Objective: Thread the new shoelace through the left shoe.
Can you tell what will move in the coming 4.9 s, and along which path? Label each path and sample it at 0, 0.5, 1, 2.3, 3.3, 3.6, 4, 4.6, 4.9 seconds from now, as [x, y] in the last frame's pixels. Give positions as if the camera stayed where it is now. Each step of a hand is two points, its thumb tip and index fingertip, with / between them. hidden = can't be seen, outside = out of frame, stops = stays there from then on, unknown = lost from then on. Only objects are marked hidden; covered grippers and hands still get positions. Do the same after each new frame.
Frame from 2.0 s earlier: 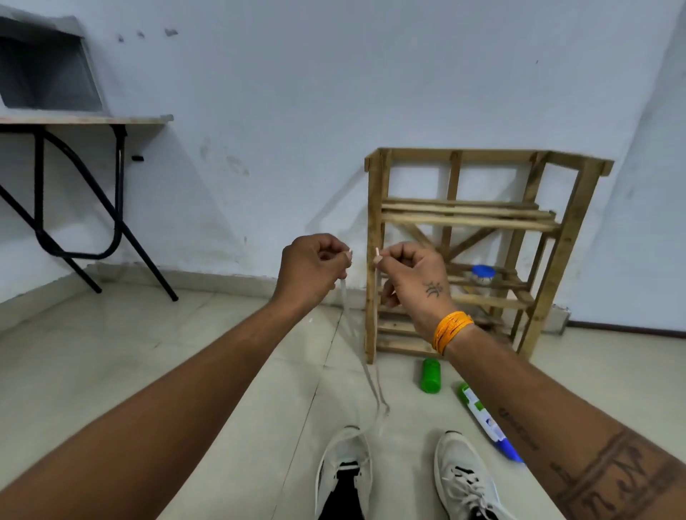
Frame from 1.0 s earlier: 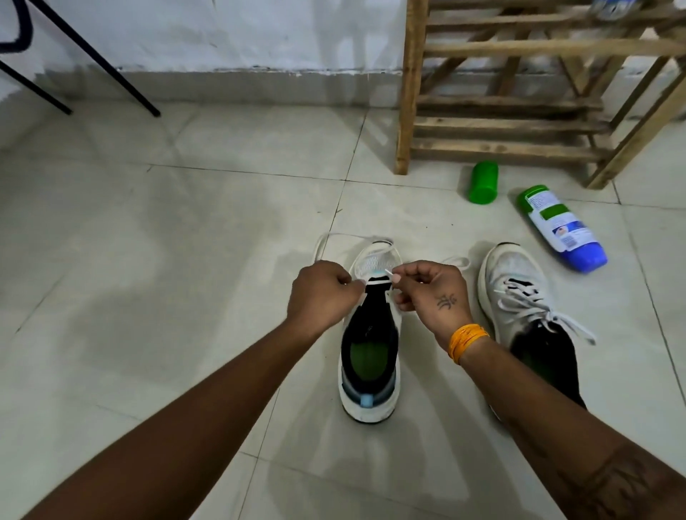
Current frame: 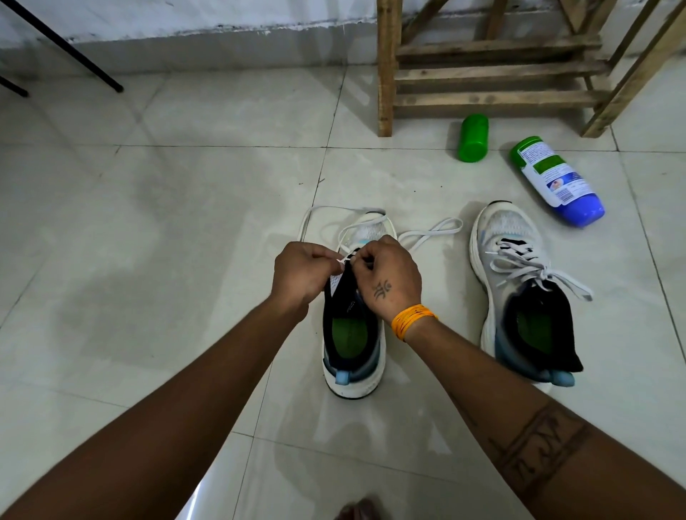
white shoelace: [359, 225] [357, 228] [358, 229] [362, 268] [358, 269] [333, 275] [351, 272] [362, 263] [358, 256]
white sneaker with black lining: [355, 306] [349, 309] [352, 311] [341, 322] [346, 323] [341, 328] [347, 322] [362, 312] [362, 313]
left hand: [340, 268]/[342, 260] [339, 270]/[341, 259] [336, 268]/[342, 264] [333, 274]/[328, 279] [326, 281]/[327, 279] [286, 295]/[287, 293] [333, 283]/[326, 287] [356, 242]/[352, 248] [334, 208]/[347, 215]
right hand: [356, 256]/[356, 266] [357, 260]/[359, 272] [355, 260]/[354, 272] [372, 291]/[369, 294] [373, 289]/[369, 293] [373, 290]/[370, 288] [370, 292]/[369, 291] [380, 286]/[379, 286] [378, 282]/[379, 286]

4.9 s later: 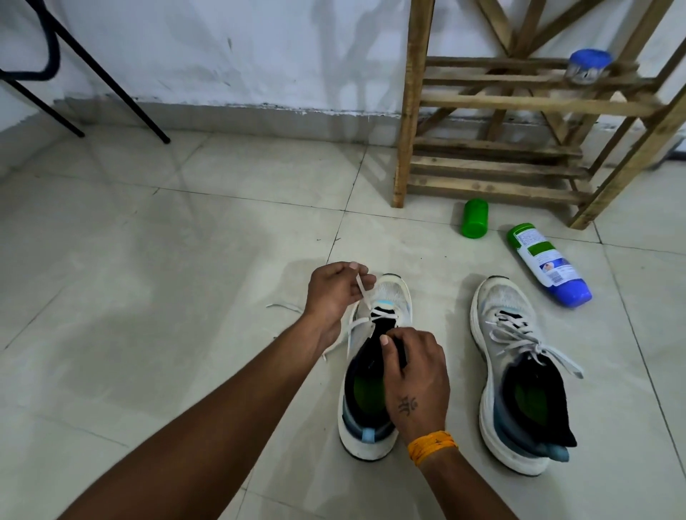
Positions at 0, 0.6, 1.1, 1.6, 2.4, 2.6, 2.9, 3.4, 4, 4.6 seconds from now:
white shoelace: [370, 311] [335, 243] [319, 257] [324, 244] [356, 318] [304, 323] [308, 324] [310, 324] [379, 327] [375, 316]
left hand: [353, 266]/[364, 273] [324, 172]/[342, 177] [312, 168]/[331, 176] [322, 176]/[340, 184] [363, 264]/[375, 266] [387, 306]/[390, 310] [378, 326]/[380, 331] [383, 327]/[386, 334] [371, 321]/[379, 321] [370, 334]/[365, 325]
right hand: [388, 337]/[387, 341] [336, 272]/[343, 291] [322, 302]/[328, 318] [314, 277]/[312, 292] [389, 300]/[394, 295] [372, 346]/[393, 324] [405, 333]/[406, 344] [404, 336]/[396, 337] [382, 339]/[376, 324] [409, 317]/[406, 317]

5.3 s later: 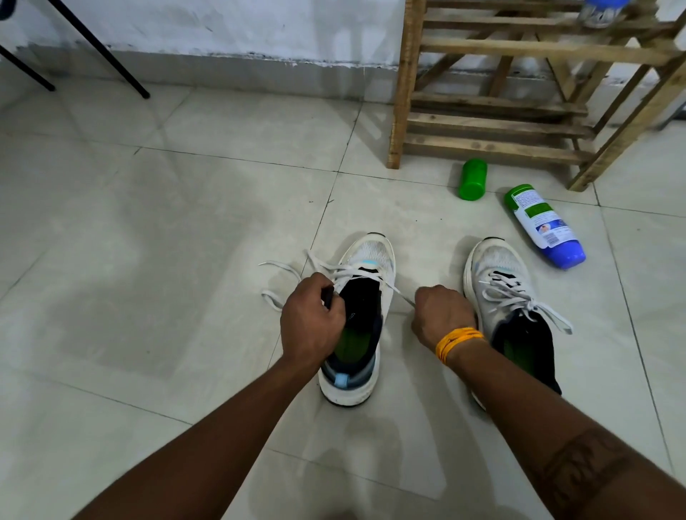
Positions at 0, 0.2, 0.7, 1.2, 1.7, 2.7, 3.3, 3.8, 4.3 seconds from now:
white shoelace: [359, 272] [359, 274] [363, 274] [362, 272] [363, 271] [366, 272] [369, 272] [372, 275] [389, 249]
left hand: [333, 297]/[331, 299] [335, 297]/[333, 298] [334, 295]/[333, 296] [332, 294]/[332, 295] [326, 293]/[326, 293] [330, 291]/[331, 292] [334, 293]/[334, 293] [342, 289]/[337, 295] [390, 252]/[387, 261]
right hand: [421, 307]/[423, 300] [399, 290]/[403, 282] [397, 288]/[402, 286] [399, 294]/[403, 292] [413, 304]/[415, 298] [413, 305]/[416, 296] [396, 292]/[402, 289] [408, 281]/[404, 285] [400, 242]/[392, 245]

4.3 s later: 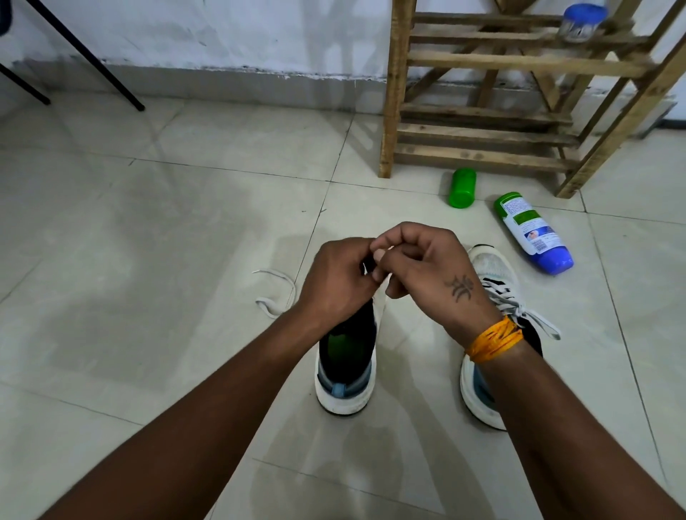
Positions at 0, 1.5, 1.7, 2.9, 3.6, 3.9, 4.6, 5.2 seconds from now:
white shoelace: [377, 257] [360, 253] [358, 253] [352, 282] [346, 287] [347, 289] [356, 295] [356, 300]
left hand: [378, 260]/[376, 269] [354, 242]/[350, 246] [353, 249]/[352, 250] [343, 295]/[344, 289] [343, 292]/[344, 290] [344, 296]/[349, 293] [324, 294]/[328, 298] [329, 303]/[328, 306]
right hand: [388, 250]/[380, 253] [369, 265]/[364, 266] [362, 253]/[361, 266] [365, 282]/[363, 285] [356, 288]/[357, 300] [357, 290]/[356, 305] [358, 324]/[359, 310] [372, 330]/[368, 310]

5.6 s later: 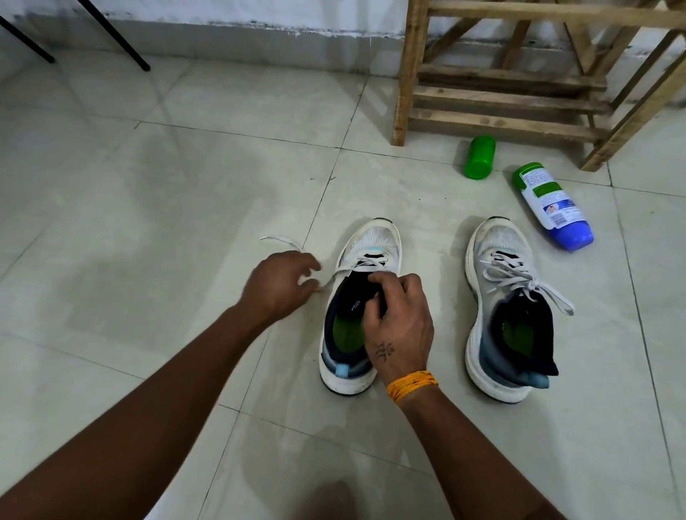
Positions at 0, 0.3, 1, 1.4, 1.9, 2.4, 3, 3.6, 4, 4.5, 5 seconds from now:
white shoelace: [348, 270] [345, 269] [345, 270] [349, 267] [361, 265] [354, 256] [328, 169] [332, 207] [321, 229] [333, 222] [329, 225]
left hand: [316, 282]/[317, 273] [303, 281]/[296, 281] [305, 284]/[296, 281] [320, 282]/[318, 289] [354, 253]/[349, 260] [348, 233]/[342, 231] [340, 185]/[347, 171] [327, 163]/[329, 155] [319, 162]/[321, 163] [328, 160]/[333, 160] [335, 165]/[342, 170]
right hand: [376, 297]/[373, 278] [377, 296]/[373, 277] [377, 297]/[374, 277] [384, 295]/[381, 276] [384, 295]/[382, 277] [387, 293]/[386, 275] [350, 211]/[348, 197] [328, 211]/[329, 208] [328, 259]/[343, 274] [330, 238]/[331, 258] [327, 238]/[324, 259]

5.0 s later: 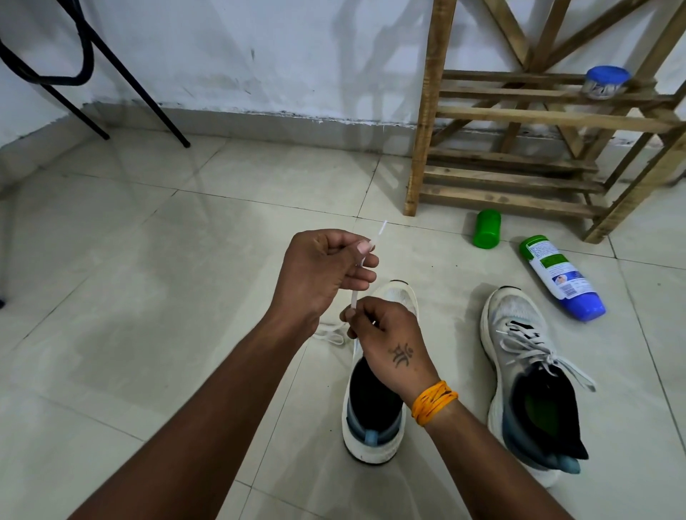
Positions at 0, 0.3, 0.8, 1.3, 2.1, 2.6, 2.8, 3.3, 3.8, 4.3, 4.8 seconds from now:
white shoelace: [355, 298] [351, 314] [395, 325] [400, 325] [400, 329] [400, 330] [399, 329] [403, 334] [391, 335] [385, 335] [387, 331]
left hand: [362, 246]/[368, 251] [362, 255]/[367, 260] [384, 315]/[390, 321] [379, 338]/[380, 343] [394, 333]/[396, 337] [397, 335]/[399, 336] [395, 333]/[398, 334] [396, 335]/[404, 335] [363, 340]/[365, 339] [363, 348]/[360, 349] [358, 340]/[357, 342]
right hand: [352, 309]/[349, 329] [348, 327]/[357, 349] [400, 339]/[412, 338] [411, 342]/[412, 353] [414, 345]/[408, 337] [411, 348]/[404, 337] [406, 354]/[400, 338] [411, 339]/[408, 341] [433, 350]/[436, 357] [418, 350]/[425, 350] [440, 360]/[445, 354]

